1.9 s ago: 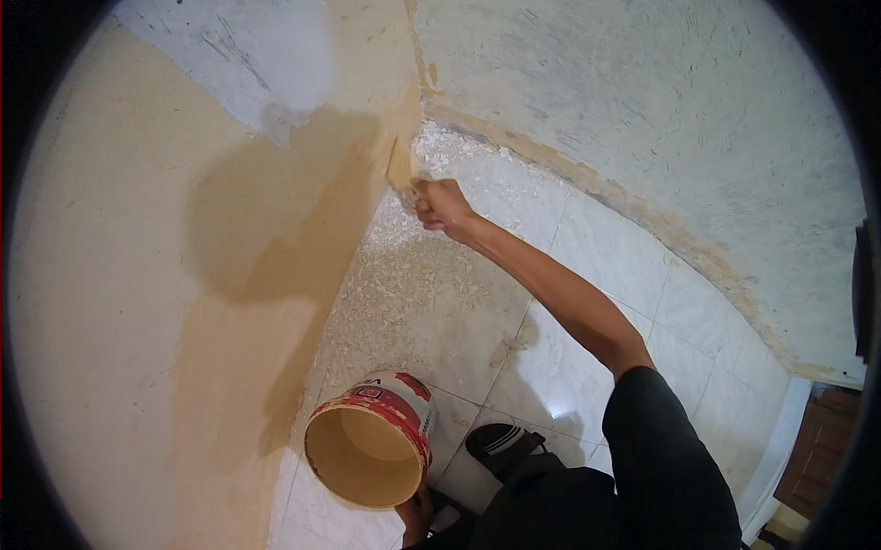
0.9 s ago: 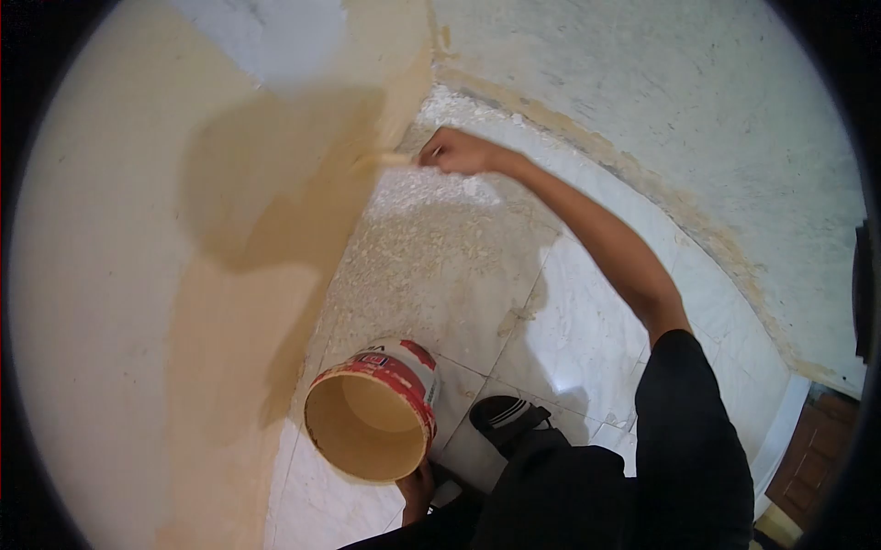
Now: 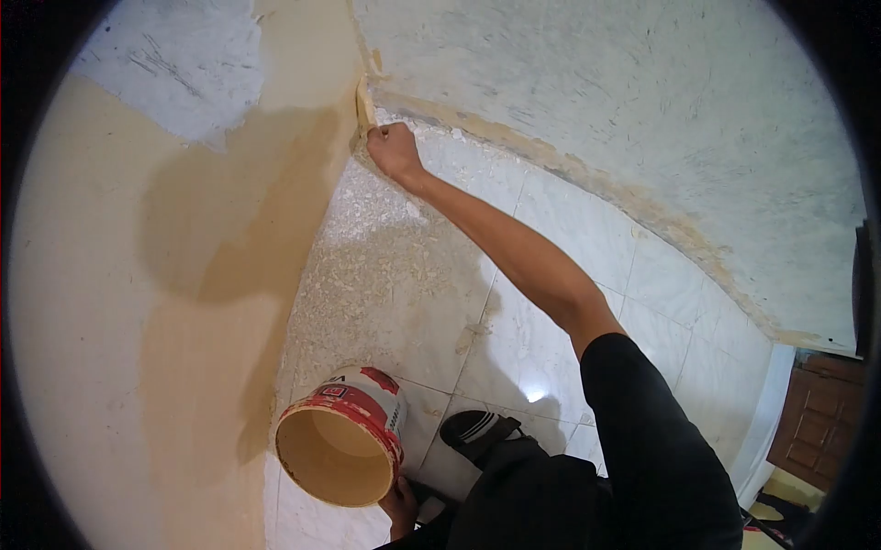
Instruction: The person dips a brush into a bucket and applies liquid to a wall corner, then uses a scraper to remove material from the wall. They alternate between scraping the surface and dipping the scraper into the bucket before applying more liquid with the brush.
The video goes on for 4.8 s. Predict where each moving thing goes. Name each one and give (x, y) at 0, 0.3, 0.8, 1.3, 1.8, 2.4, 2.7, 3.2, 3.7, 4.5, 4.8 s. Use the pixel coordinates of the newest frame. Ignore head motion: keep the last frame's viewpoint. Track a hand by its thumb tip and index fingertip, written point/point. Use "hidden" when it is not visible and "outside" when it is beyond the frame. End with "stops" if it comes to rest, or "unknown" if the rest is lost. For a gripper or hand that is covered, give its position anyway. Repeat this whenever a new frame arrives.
wide paint-covered brush: (366, 111) (368, 100) (371, 106) (377, 119) (288, 255) (332, 107) (243, 286) (284, 180) (284, 182) (339, 87) (369, 61)
right hand: (369, 127)/(374, 142) (372, 120)/(376, 127) (376, 119)/(382, 137) (385, 139)/(393, 160) (324, 264)/(345, 263) (346, 127)/(356, 140) (288, 306)/(306, 310) (323, 183)/(316, 185) (300, 215)/(307, 222) (368, 102)/(389, 118) (370, 84)/(384, 97)

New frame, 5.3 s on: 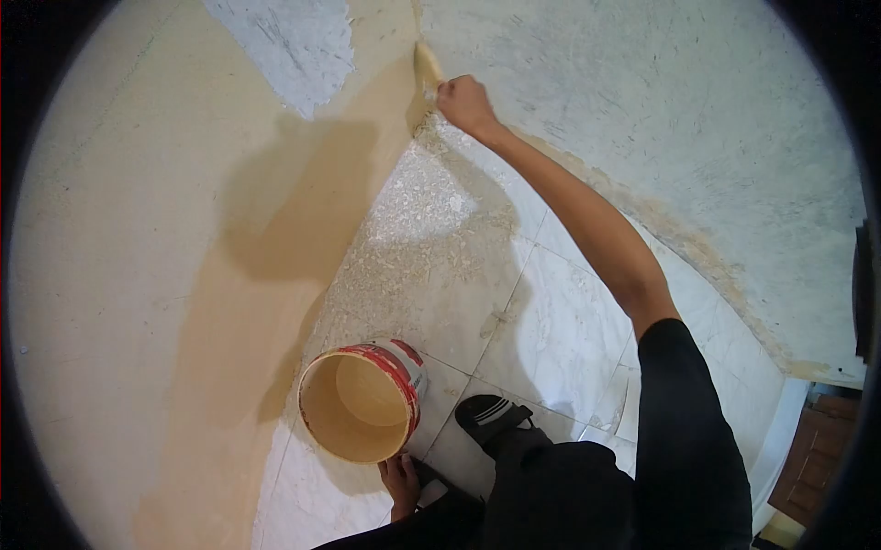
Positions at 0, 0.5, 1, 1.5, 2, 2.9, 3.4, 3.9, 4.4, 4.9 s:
wide paint-covered brush: (431, 69) (414, 72) (427, 67) (425, 94) (429, 77) (342, 398) (353, 400) stops
left hand: (404, 455)/(402, 451) (401, 455)/(400, 451) (401, 456)/(400, 451) (397, 457)/(398, 453) (401, 459)/(399, 454) (391, 429)/(322, 399) (420, 483)/(387, 464) (414, 478)/(390, 465) (415, 477)/(395, 464) (396, 502)/(390, 494)
right hand: (431, 89)/(439, 100) (420, 86)/(429, 100) (432, 87)/(443, 100) (433, 103)/(445, 112) (431, 96)/(443, 106) (367, 398)/(359, 382) (376, 394)/(370, 385) (379, 392)/(377, 388) (375, 389)/(357, 378) (385, 388)/(383, 388)

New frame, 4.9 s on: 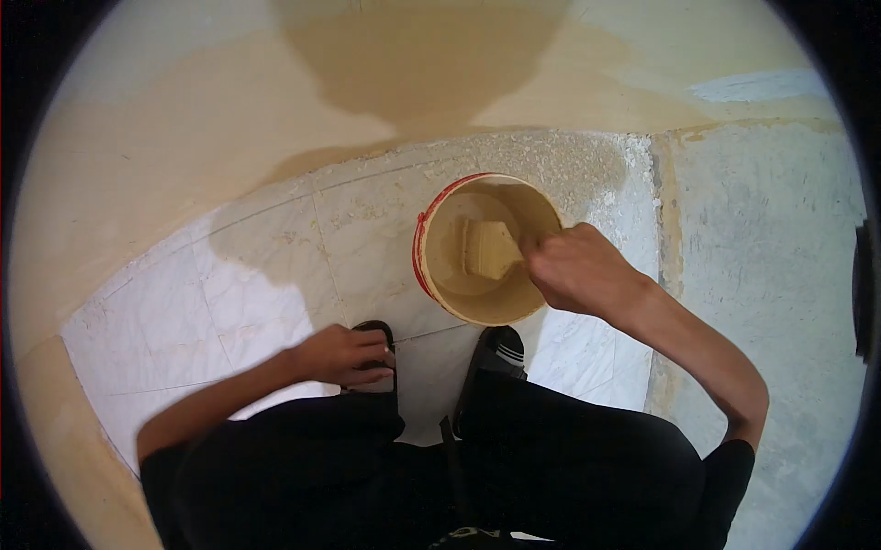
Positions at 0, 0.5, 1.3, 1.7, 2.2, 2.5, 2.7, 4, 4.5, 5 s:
wide paint-covered brush: (496, 250) (531, 268) (536, 267) (514, 275) (528, 276) (532, 276) (548, 276) (81, 132) hidden hidden
left hand: (381, 374)/(384, 363) (392, 351)/(394, 341) (353, 290)/(356, 283) (344, 302)/(344, 297) (350, 296)/(348, 290) (353, 299)/(350, 292) (355, 304)/(352, 296) (365, 285)/(369, 275) (351, 293)/(358, 281) (349, 289)/(357, 278)
right hand: (550, 275)/(546, 272) (569, 310)/(554, 317) (566, 317)/(549, 327) (548, 332)/(555, 316) (567, 325)/(568, 304) (575, 329)/(577, 304) (588, 331)/(587, 308) unknown

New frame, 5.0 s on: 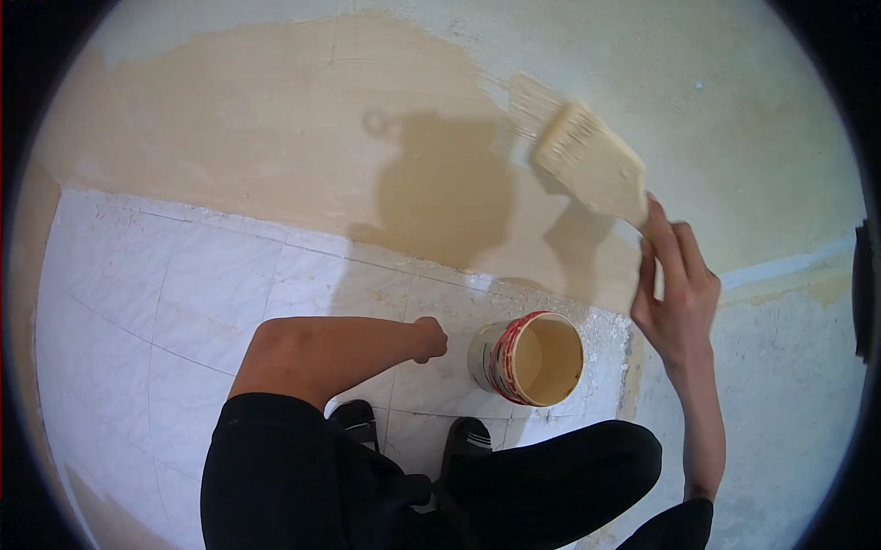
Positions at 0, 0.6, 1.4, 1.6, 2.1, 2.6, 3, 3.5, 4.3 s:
wide paint-covered brush: (600, 169) (632, 208) (600, 193) (512, 156) (678, 250) (650, 230) (599, 208) (667, 264) (627, 226)
left hand: (417, 356)/(423, 352) (419, 364)/(420, 357) (417, 374)/(418, 369) (412, 376)/(414, 371) (416, 375)/(414, 368) (403, 375)/(402, 369) (412, 368)/(410, 361) stops
right hand: (654, 250)/(652, 197) (664, 290)/(673, 241) (637, 276)/(638, 225) (565, 232)/(557, 180) (685, 315)/(700, 282) (662, 294)/(676, 260) (625, 288)/(639, 244) (671, 322)/(686, 290) (644, 293)/(656, 260)

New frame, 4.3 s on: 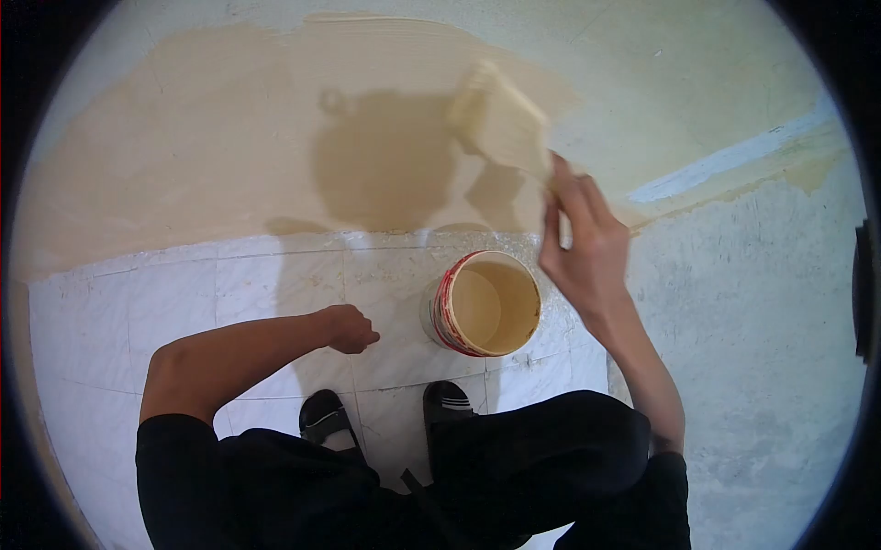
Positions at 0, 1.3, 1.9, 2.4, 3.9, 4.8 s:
wide paint-covered brush: (509, 126) (539, 183) (523, 130) (482, 125) (500, 143) (562, 160)
left hand: (362, 347)/(361, 339) (357, 345)/(357, 338) (357, 346)/(358, 340) (367, 346)/(368, 340) (348, 350)/(345, 344) (323, 372)/(325, 366)
right hand: (560, 200)/(559, 155) (582, 229)/(584, 203) (578, 177)/(569, 146) (538, 191)/(532, 150) (542, 215)/(547, 173) (577, 221)/(586, 187)

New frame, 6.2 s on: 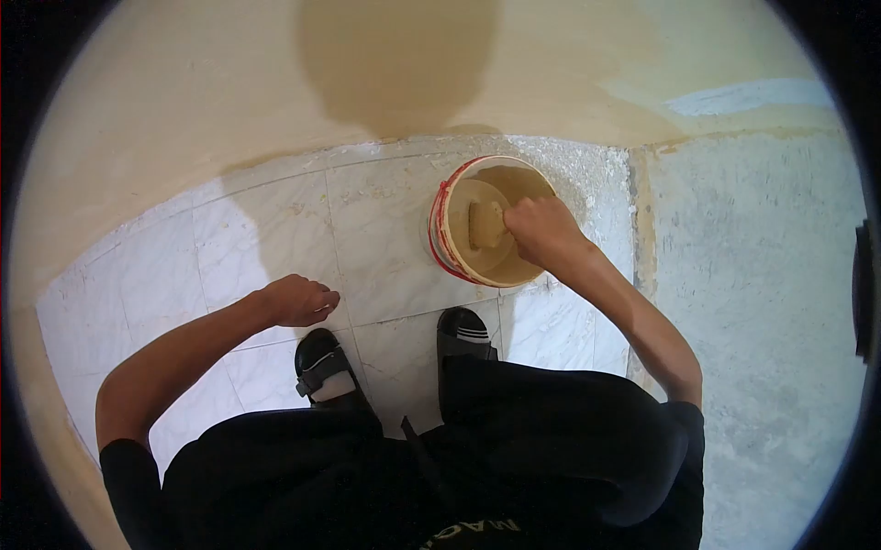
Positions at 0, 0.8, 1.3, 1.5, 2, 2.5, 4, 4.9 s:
wide paint-covered brush: (490, 224) (544, 259) (529, 253) (532, 251) (522, 252) (532, 240) (536, 239) (551, 242)
left hand: (326, 310)/(326, 305) (319, 319)/(319, 311) (316, 319)/(314, 314) (316, 319)/(317, 311) (318, 317)/(317, 311) (315, 318)/(314, 313) (306, 305)/(304, 300) (304, 307)/(302, 302)
right hand: (525, 231)/(522, 231) (572, 298)/(563, 289) (559, 290)/(549, 314) (543, 297)/(546, 305) (546, 296)/(557, 279) (548, 285)/(562, 275) (564, 293)/(569, 269) (563, 297)/(573, 273)

